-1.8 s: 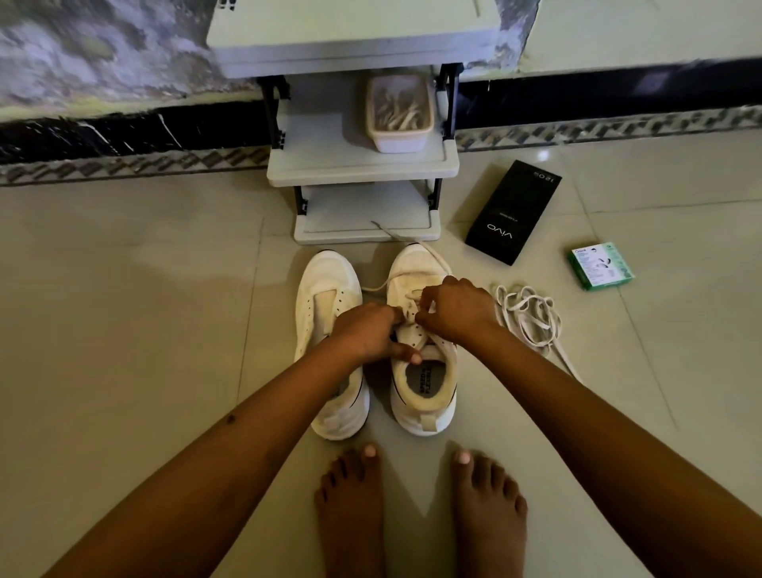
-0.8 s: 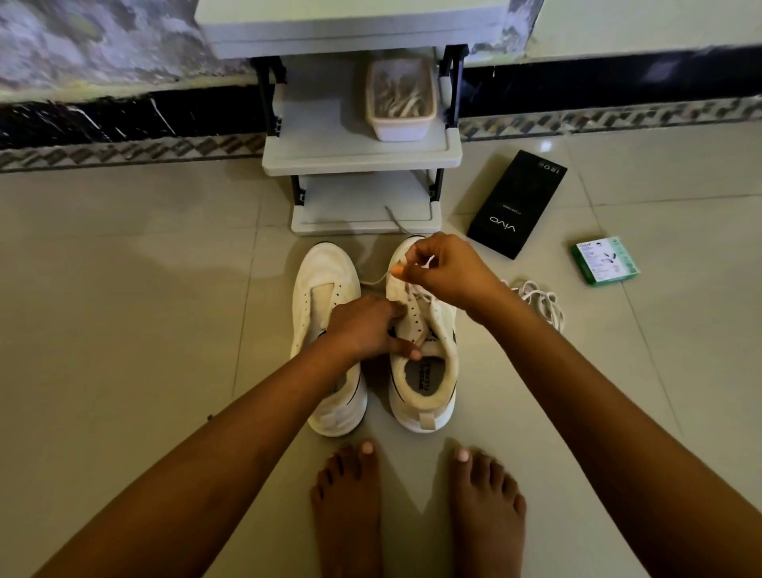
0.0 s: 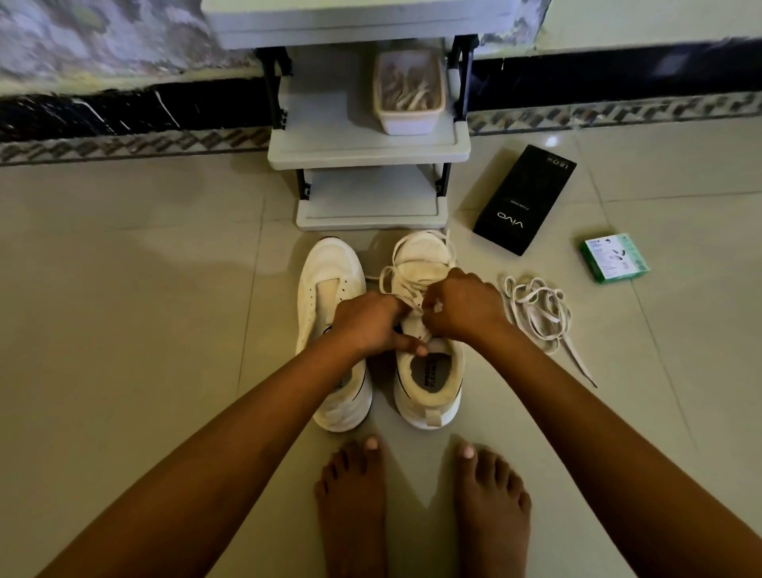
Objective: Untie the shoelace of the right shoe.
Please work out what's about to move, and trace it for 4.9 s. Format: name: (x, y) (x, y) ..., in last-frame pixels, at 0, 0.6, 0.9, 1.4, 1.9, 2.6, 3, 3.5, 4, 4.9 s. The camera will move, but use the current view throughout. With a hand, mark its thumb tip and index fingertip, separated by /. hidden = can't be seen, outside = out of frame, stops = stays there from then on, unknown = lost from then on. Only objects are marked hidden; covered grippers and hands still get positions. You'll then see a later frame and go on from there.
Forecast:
right hand: (423, 310)/(429, 296) (428, 303)/(432, 285) (413, 246)/(411, 254) (417, 289)/(418, 288) (421, 299)/(414, 292) (437, 249)/(448, 221) (423, 293)/(430, 276) (417, 280)/(417, 287) (409, 281)/(418, 282) (434, 284)/(441, 281)

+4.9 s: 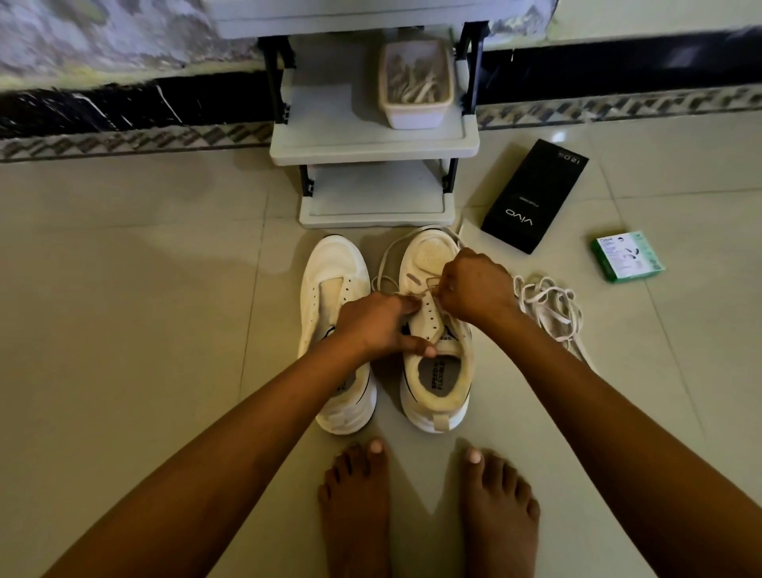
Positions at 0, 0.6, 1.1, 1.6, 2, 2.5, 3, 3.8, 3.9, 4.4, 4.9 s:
white shoelace: (425, 279) (422, 282) (414, 284) (418, 261) (413, 275) (418, 266) (409, 275) (413, 272) (412, 269) (408, 278) (423, 239)
left hand: (437, 350)/(422, 298) (439, 347)/(425, 297) (440, 347)/(427, 296) (440, 343)/(426, 296) (451, 339)/(441, 285) (459, 343)/(445, 290) (453, 338)/(442, 286) (450, 338)/(437, 285) stops
right hand: (441, 284)/(448, 280) (436, 285)/(440, 280) (442, 286)/(446, 275) (434, 271)/(430, 252) (440, 281)/(439, 274) (436, 228)/(428, 215) (443, 281)/(438, 279) (433, 251)/(431, 251) (437, 245)/(437, 243) (444, 273)/(442, 273) (463, 165)/(452, 171)

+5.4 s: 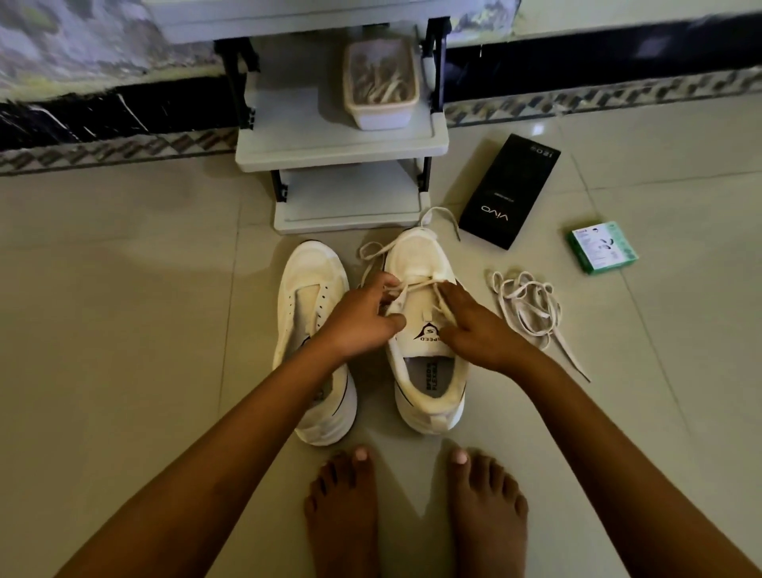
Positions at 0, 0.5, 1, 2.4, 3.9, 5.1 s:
white shoelace: (405, 277) (425, 271) (421, 274) (446, 260) (444, 282) (452, 280)
left hand: (406, 318)/(403, 280) (425, 298)/(418, 275) (413, 284)/(415, 282) (443, 282)/(446, 267) (417, 297)/(415, 290) (410, 289)/(411, 285)
right hand: (433, 327)/(437, 274) (414, 344)/(442, 288) (412, 344)/(439, 290) stops

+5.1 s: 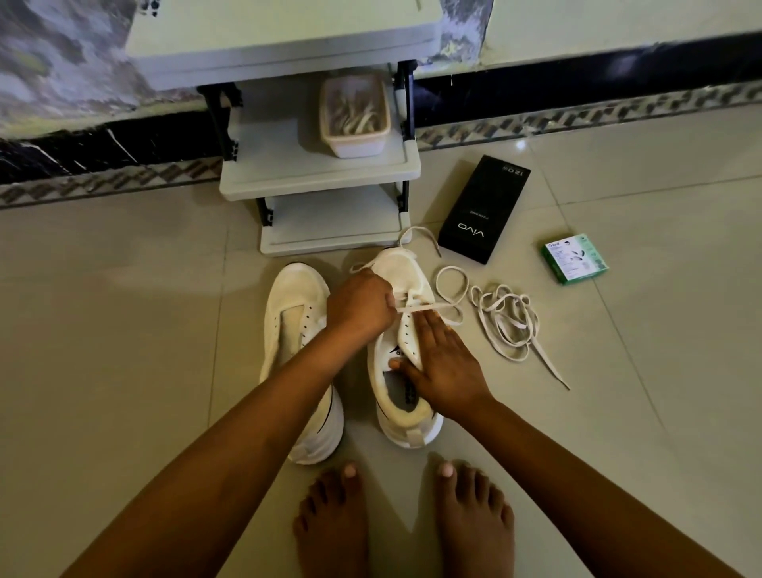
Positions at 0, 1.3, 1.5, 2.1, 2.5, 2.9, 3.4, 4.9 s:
white shoelace: (431, 296) (437, 276) (437, 282) (436, 289) stops
left hand: (391, 306)/(392, 302) (418, 289)/(413, 232) (400, 315)/(396, 289) (384, 311)/(389, 297) (402, 310)/(401, 308) (386, 306)/(384, 307) (408, 308)/(407, 300) (410, 294)/(414, 295)

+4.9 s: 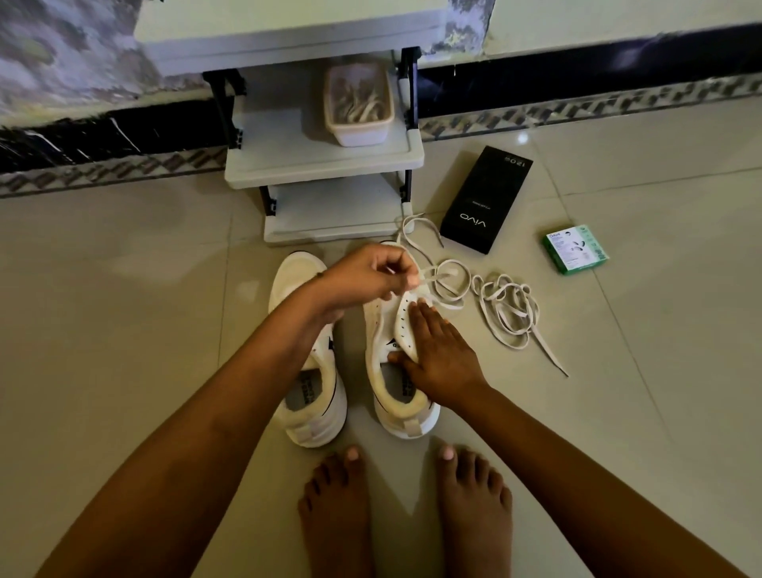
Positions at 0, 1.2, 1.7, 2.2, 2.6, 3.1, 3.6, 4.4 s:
left hand: (414, 281)/(417, 282) (388, 292)/(388, 290) (393, 306)/(391, 292) (402, 282)/(402, 259) (396, 289)/(398, 291) (394, 304)/(386, 294) (400, 292)/(402, 285) (392, 352)/(387, 294)
right hand: (391, 347)/(413, 296) (386, 349)/(411, 298) (389, 351)/(411, 299) (390, 350)/(410, 298) (394, 351)/(411, 298) (391, 351)/(410, 299) (391, 348)/(413, 297) (435, 311)/(426, 293)

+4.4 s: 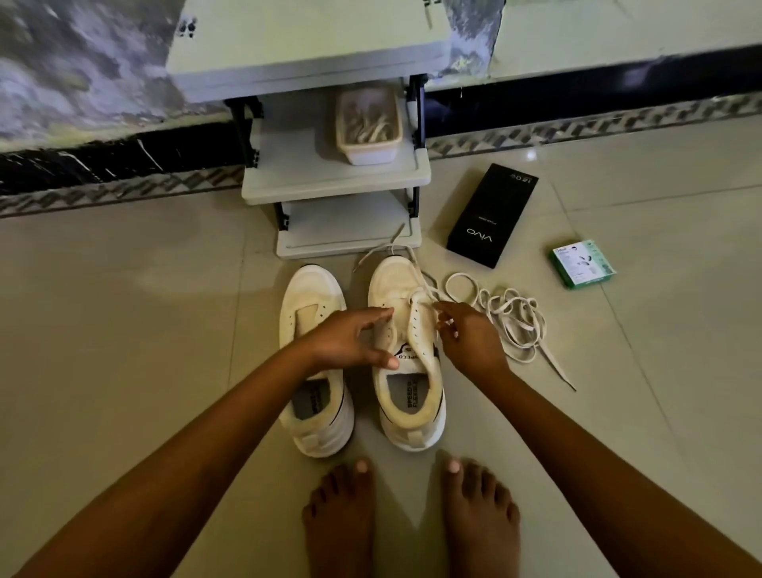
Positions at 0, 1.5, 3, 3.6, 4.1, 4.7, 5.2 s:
white shoelace: (436, 291) (430, 293) (427, 262) (429, 293) (412, 290) (432, 254) (421, 303)
right hand: (442, 323)/(433, 306) (430, 310)/(435, 319) (438, 248)/(435, 253) (429, 282)/(437, 290) (418, 292)/(422, 288) (440, 234)/(430, 243) (430, 305)/(432, 296)

